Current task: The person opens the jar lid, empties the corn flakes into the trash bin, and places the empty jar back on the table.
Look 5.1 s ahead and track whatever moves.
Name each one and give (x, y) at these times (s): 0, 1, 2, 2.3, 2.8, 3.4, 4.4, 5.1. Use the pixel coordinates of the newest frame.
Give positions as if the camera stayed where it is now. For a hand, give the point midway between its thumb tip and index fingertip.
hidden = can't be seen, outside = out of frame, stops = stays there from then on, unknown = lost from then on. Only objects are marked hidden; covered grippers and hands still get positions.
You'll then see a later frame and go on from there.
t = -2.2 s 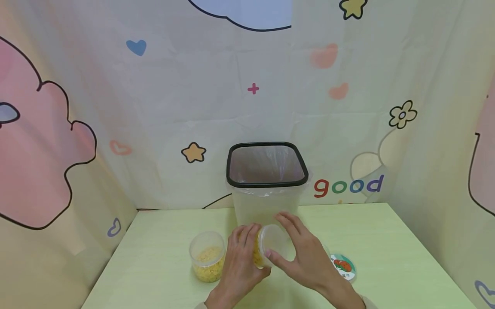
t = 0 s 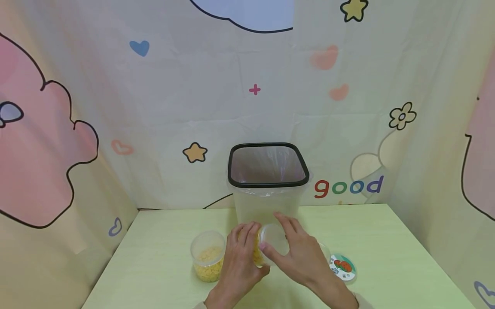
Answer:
clear plastic jar: (251, 245) (251, 246) (250, 247) (251, 247) (251, 246) (250, 245) (246, 240) (242, 236)
translucent round jar lid: (273, 245) (272, 245) (271, 245) (273, 245) (273, 244) (274, 244) (289, 248) (281, 262)
left hand: (264, 241) (263, 240) (264, 242) (264, 241) (264, 241) (262, 239) (252, 232) (247, 228)
right hand: (268, 224) (263, 239) (265, 247) (268, 227) (266, 227) (265, 232) (277, 238) (268, 255)

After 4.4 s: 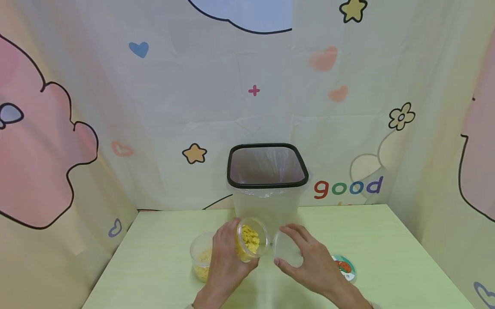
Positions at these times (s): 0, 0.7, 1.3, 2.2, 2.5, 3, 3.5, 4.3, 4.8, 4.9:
clear plastic jar: (245, 240) (241, 237) (240, 236) (242, 237) (242, 237) (242, 237) (241, 237) (239, 235) (239, 231) (240, 230)
translucent round jar lid: (288, 249) (280, 262) (276, 275) (277, 279) (278, 280) stops
left hand: (251, 233) (246, 229) (245, 228) (246, 230) (246, 230) (246, 230) (245, 230) (245, 227) stops
right hand: (276, 239) (268, 255) (265, 267) (266, 274) (267, 275) (267, 276) (263, 272) (261, 265) (267, 258) (268, 256)

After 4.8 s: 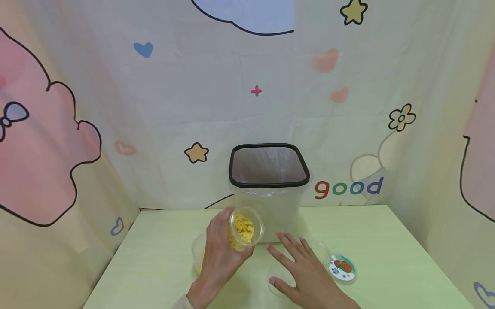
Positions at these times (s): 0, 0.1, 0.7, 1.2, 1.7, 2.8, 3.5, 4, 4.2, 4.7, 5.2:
clear plastic jar: (241, 229) (242, 228) (242, 220) (242, 210) (239, 192) (240, 167) (241, 159) (242, 156) (242, 155) (243, 152) (242, 147)
left hand: (246, 222) (247, 222) (247, 214) (248, 205) (244, 189) (244, 165) (246, 157) (247, 154) (247, 153) (248, 151) (247, 147)
right hand: (268, 256) (269, 255) (276, 235) (278, 217) (280, 197) (283, 169) (288, 158) (293, 156) (295, 157) (299, 160) (299, 160)

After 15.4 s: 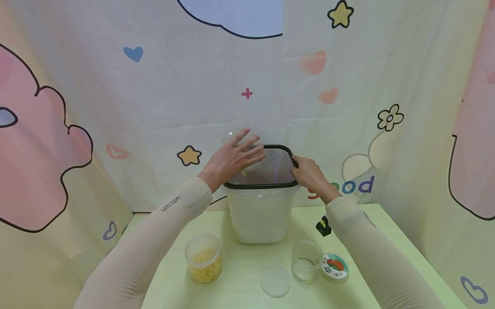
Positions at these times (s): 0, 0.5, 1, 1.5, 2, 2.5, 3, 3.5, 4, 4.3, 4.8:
clear plastic jar: (244, 151) (246, 153) (249, 154) (248, 155) (246, 147) (247, 153) (240, 132) (247, 153) (244, 149) (242, 147) (236, 146)
left hand: (248, 158) (250, 160) (251, 164) (251, 165) (250, 159) (250, 163) (247, 144) (251, 162) (247, 157) (245, 154) (240, 151)

